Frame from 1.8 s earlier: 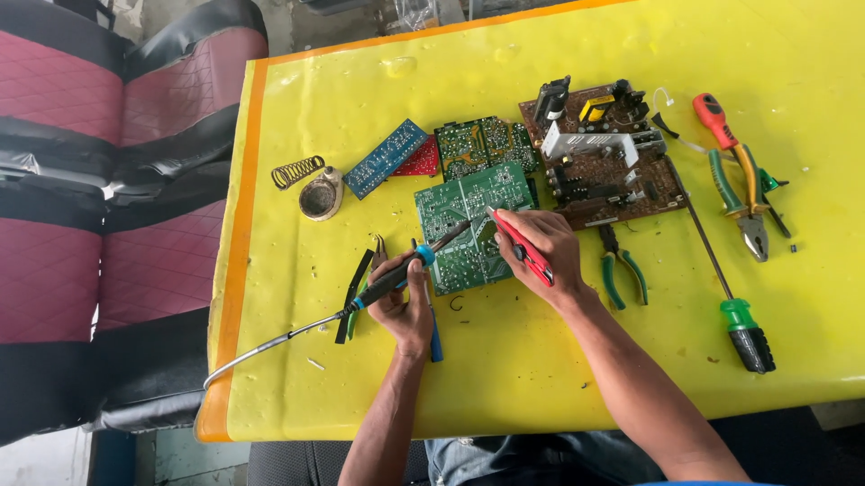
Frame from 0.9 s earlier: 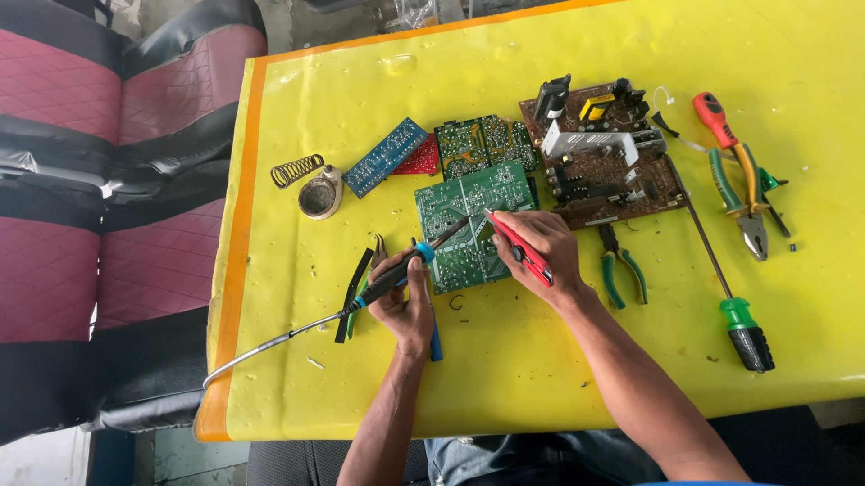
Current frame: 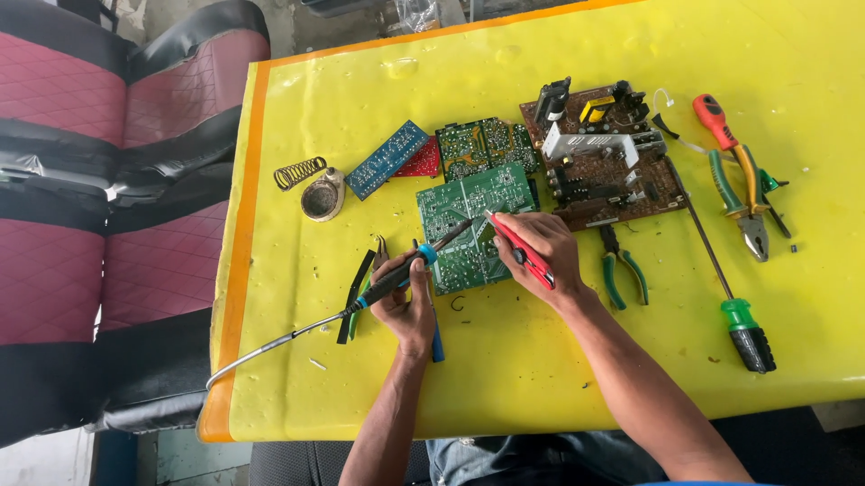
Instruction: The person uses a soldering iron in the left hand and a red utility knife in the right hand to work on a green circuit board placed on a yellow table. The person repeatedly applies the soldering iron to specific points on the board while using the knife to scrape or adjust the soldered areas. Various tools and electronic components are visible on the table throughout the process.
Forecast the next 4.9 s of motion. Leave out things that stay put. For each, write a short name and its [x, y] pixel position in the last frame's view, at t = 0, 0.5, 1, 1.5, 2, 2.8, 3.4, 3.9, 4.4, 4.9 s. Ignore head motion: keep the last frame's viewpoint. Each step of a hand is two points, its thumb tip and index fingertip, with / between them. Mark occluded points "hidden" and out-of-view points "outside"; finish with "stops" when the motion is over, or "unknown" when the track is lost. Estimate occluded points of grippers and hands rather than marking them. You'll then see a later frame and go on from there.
red utility knife: [523, 250] [521, 250] [522, 249] [523, 250] [519, 250] [521, 250] [524, 247] [530, 243] [535, 238] [541, 233]
right hand: [498, 238]/[494, 220] [497, 238]/[494, 221] [497, 238]/[494, 219] [497, 237]/[495, 220] [497, 239]/[493, 221] [499, 238]/[495, 221] [503, 234]/[501, 217] [507, 227]/[508, 210] [512, 224]/[513, 206] [517, 217]/[520, 200]

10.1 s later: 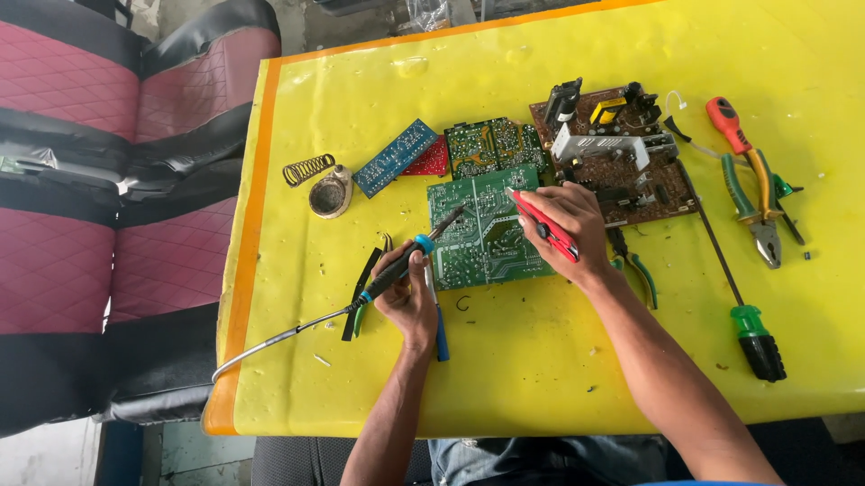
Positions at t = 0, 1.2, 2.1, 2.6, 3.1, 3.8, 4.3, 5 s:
red utility knife: [546, 225] [534, 245] [536, 242] [538, 243] [541, 241] [545, 244] [554, 239] [560, 234]
left hand: [417, 254]/[404, 251] [419, 261]/[405, 258] [409, 264]/[397, 265] [407, 264]/[394, 265] [408, 263]/[395, 266] [410, 263]/[397, 265] stops
right hand: [522, 217]/[521, 197] [507, 242]/[502, 219] [511, 234]/[508, 216] [513, 234]/[510, 215] [514, 233]/[514, 215] [522, 232]/[520, 219] [533, 224]/[532, 213] [537, 219]/[537, 208]

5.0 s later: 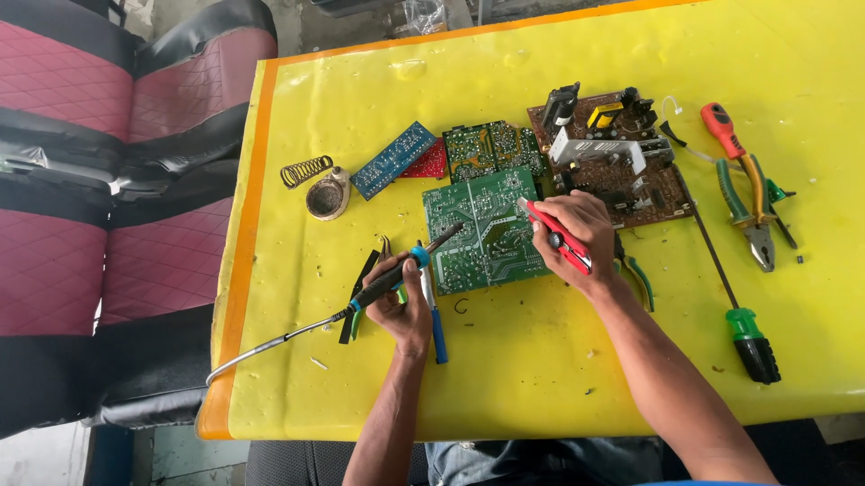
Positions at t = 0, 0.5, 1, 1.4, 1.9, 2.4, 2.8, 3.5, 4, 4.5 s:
right hand: [536, 221]/[535, 210] [529, 225]/[529, 211] [525, 229]/[525, 215] [526, 232]/[526, 216] [528, 232]/[528, 217] [527, 233]/[527, 219] [528, 232]/[528, 216] [526, 233]/[526, 214] [521, 236]/[522, 215] [519, 238]/[518, 218]

